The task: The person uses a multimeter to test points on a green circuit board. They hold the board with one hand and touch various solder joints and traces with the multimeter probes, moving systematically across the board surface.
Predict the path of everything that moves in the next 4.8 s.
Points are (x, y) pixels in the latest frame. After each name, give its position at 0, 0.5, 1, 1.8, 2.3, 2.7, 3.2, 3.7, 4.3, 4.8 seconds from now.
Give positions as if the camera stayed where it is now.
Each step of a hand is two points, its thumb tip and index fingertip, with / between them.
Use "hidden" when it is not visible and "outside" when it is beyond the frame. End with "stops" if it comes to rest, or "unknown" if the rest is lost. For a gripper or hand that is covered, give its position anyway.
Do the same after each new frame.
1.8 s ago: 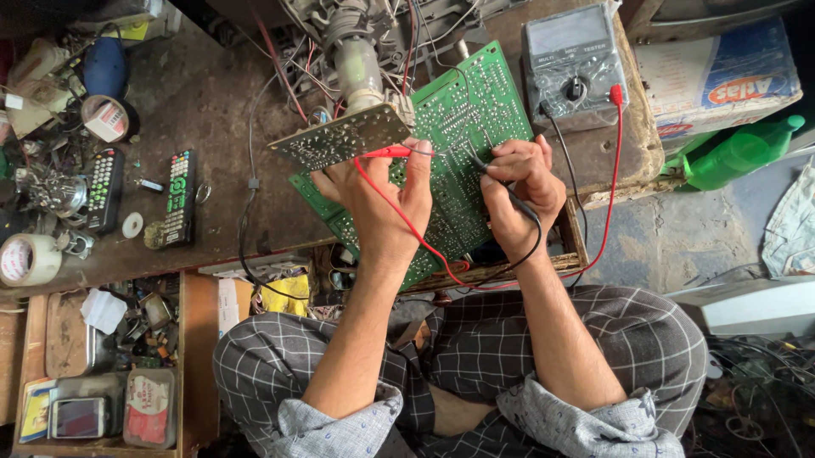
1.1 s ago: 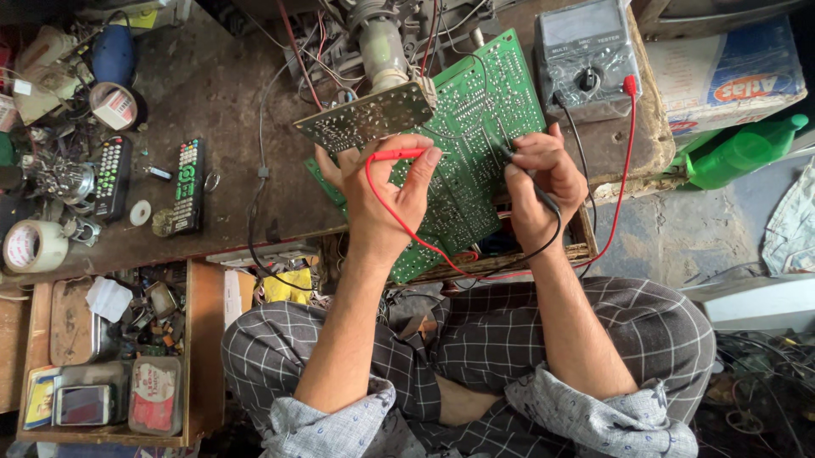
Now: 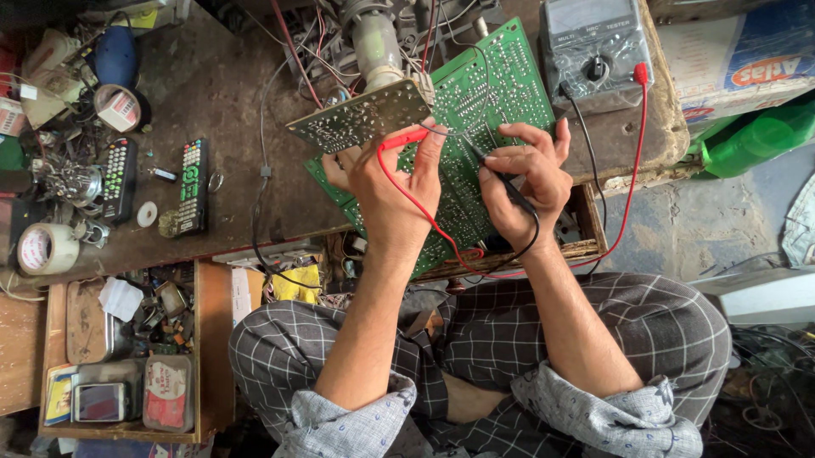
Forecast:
red multimeter probe: (407, 137) (409, 134) (412, 135) (413, 136) (422, 131) (422, 130) (421, 132) (417, 133) (337, 247) (352, 243)
black multimeter probe: (502, 179) (509, 166) (511, 171) (510, 166) (515, 170) (511, 169) (510, 168) (512, 171) (503, 179) (488, 233)
left hand: (443, 131)/(426, 124) (445, 129)/(430, 130) (447, 127)/(432, 124) (447, 129)/(434, 125) (457, 124)/(440, 119) (458, 125)/(443, 123) (458, 126)/(442, 122) (452, 127)/(439, 122) (354, 239)/(352, 228) (377, 232)/(375, 224)
right hand: (487, 168)/(495, 168) (492, 156)/(501, 153) (491, 158)/(498, 151) (492, 156)/(498, 152) (496, 157)/(503, 155) (493, 160)/(498, 155) (491, 158)/(496, 152) (489, 159)/(494, 154) (484, 169)/(490, 163) (469, 225)/(474, 219)

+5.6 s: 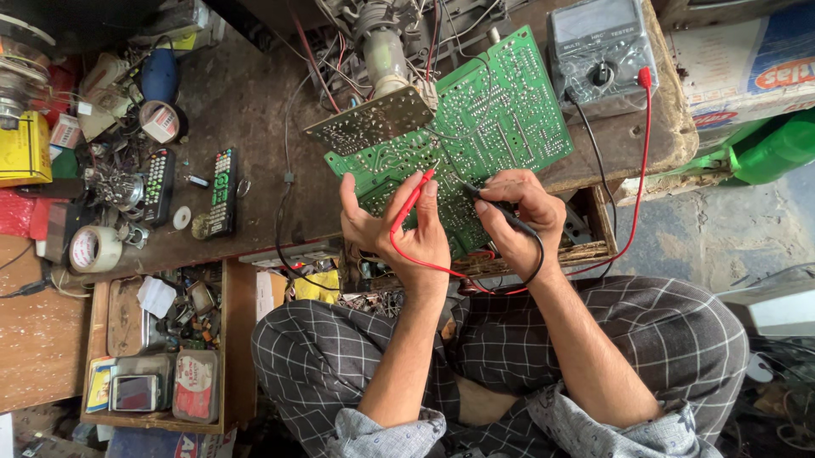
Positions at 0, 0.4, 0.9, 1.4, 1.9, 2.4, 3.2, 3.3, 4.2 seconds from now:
black multimeter probe: (500, 210) (496, 210) (494, 210) (491, 211) (493, 205) (492, 197) stops
right hand: (482, 205)/(487, 196) (476, 202)/(481, 194) (473, 200)/(475, 191) (472, 202)/(474, 193) (478, 202)/(479, 189) (478, 191)/(482, 180) stops

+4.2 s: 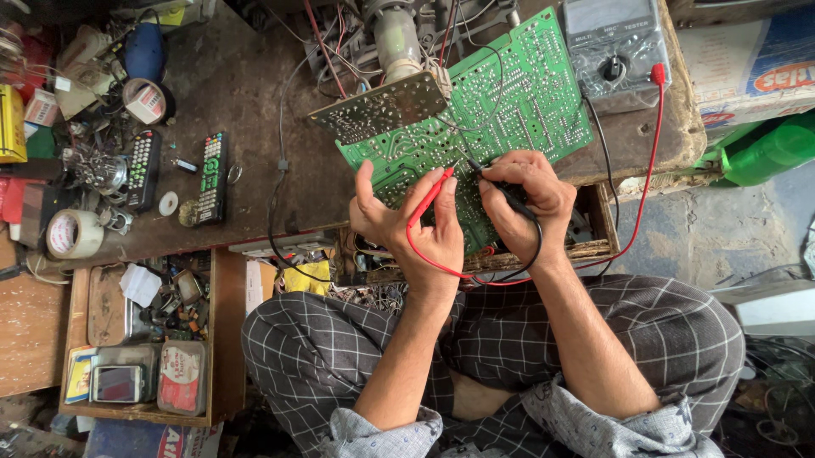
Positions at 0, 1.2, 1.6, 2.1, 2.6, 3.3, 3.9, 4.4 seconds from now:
red multimeter probe: (430, 195) (377, 218) (369, 209) (380, 227) (367, 228) (415, 214) (420, 212) (423, 212)
black multimeter probe: (502, 190) (501, 233) (509, 219) (521, 202) (517, 200) (505, 204) (504, 203) (503, 223)
left hand: (453, 182)/(441, 174) (399, 205)/(387, 195) (386, 199)/(378, 189) (402, 215)/(394, 203) (387, 220)/(380, 204) (435, 201)/(425, 190) (443, 201)/(433, 191) (443, 204)/(438, 189)
right hand: (488, 183)/(490, 173) (484, 222)/(488, 212) (496, 210)/(498, 200) (528, 201)/(529, 186) (525, 199)/(527, 185) (509, 202)/(512, 187) (507, 201)/(510, 187) (484, 209)/(488, 202)

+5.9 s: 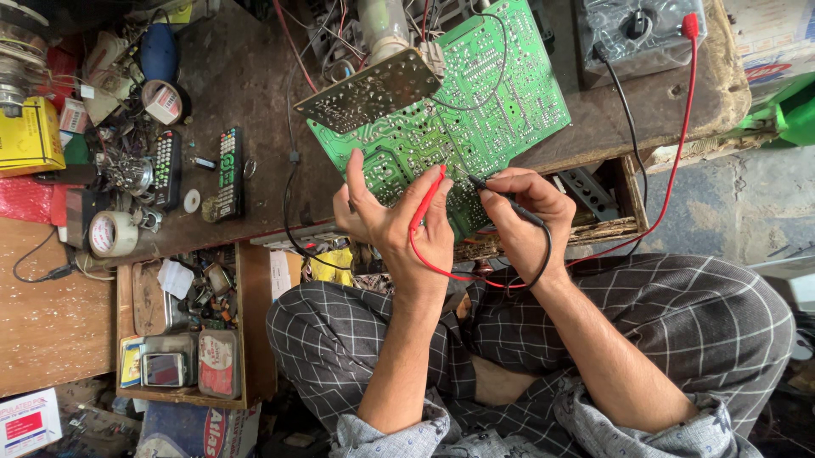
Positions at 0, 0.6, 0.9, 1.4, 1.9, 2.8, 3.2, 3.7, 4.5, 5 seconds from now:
red multimeter probe: (428, 198) (428, 200) (430, 199) (426, 191) (426, 191) (429, 191) (430, 190) (407, 196) (393, 218) (392, 217)
left hand: (447, 187)/(442, 174) (453, 190)/(442, 182) (455, 188)/(445, 181) (450, 181)/(439, 173) (449, 179)/(437, 170) (450, 181)/(444, 171) (449, 182)/(443, 170) (432, 183)/(420, 175) (418, 205)/(406, 195) (418, 205)/(406, 195)
right hand: (486, 189)/(489, 184) (498, 186)/(500, 179) (497, 186)/(499, 178) (498, 183)/(500, 175) (496, 184)/(498, 177) (493, 186)/(496, 181) (491, 185)/(494, 179) (506, 183)/(506, 176) (482, 200)/(482, 195) (480, 196)/(482, 193)

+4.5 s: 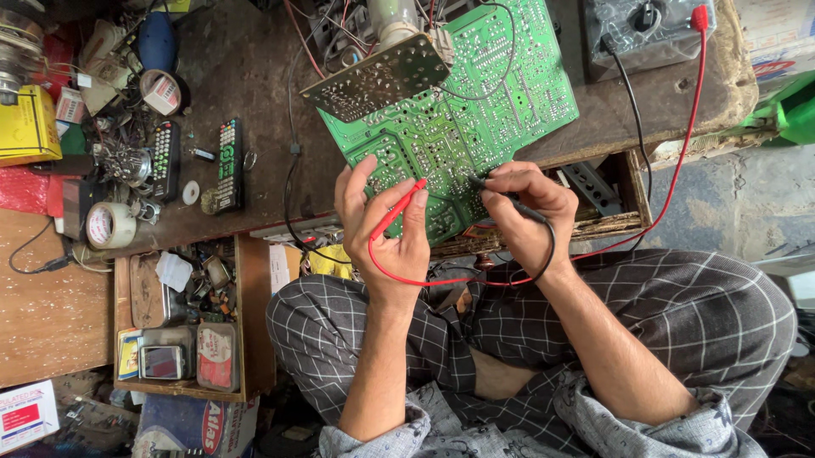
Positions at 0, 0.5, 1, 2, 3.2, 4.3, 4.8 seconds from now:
red multimeter probe: (400, 207) (399, 206) (396, 205) (383, 211) stops
black multimeter probe: (509, 200) (509, 200) (508, 203) (493, 208) (490, 213) stops
left hand: (425, 195)/(413, 185) (425, 194)/(413, 185) (422, 194)/(410, 184) (407, 196)/(394, 186) stops
right hand: (488, 192)/(488, 186) (487, 187)/(488, 184) (485, 194)/(485, 189) (470, 202)/(470, 196) (465, 205)/(464, 199) stops

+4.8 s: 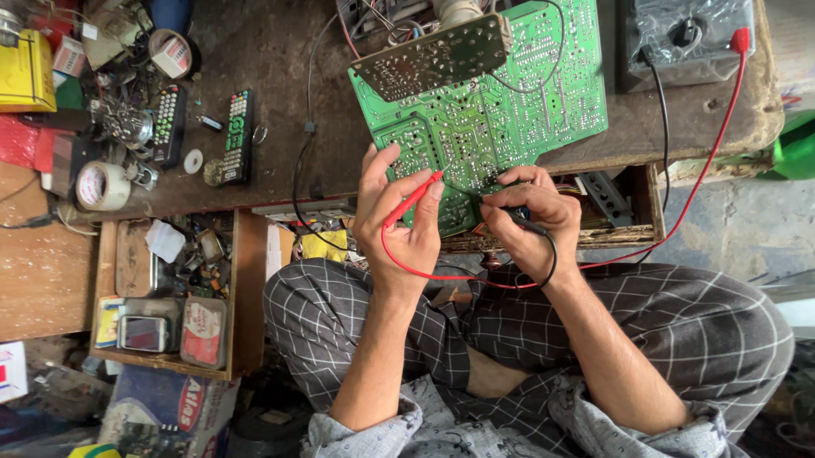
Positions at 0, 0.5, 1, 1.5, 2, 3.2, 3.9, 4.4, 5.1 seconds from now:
red multimeter probe: (414, 197) (386, 208) (392, 245) (399, 221) (392, 216) stops
black multimeter probe: (512, 215) (518, 208) (527, 204) (520, 215) (513, 225) (519, 221) (522, 221) stops
left hand: (438, 184)/(428, 174) (413, 197)/(406, 190) (416, 239)/(414, 229) (418, 217)/(414, 205) (416, 207)/(408, 195) stops
right hand: (486, 205)/(487, 199) (494, 193)/(492, 184) (508, 192)/(509, 171) (493, 208)/(500, 194) (486, 214)/(493, 201) (490, 212)/(492, 202) stops

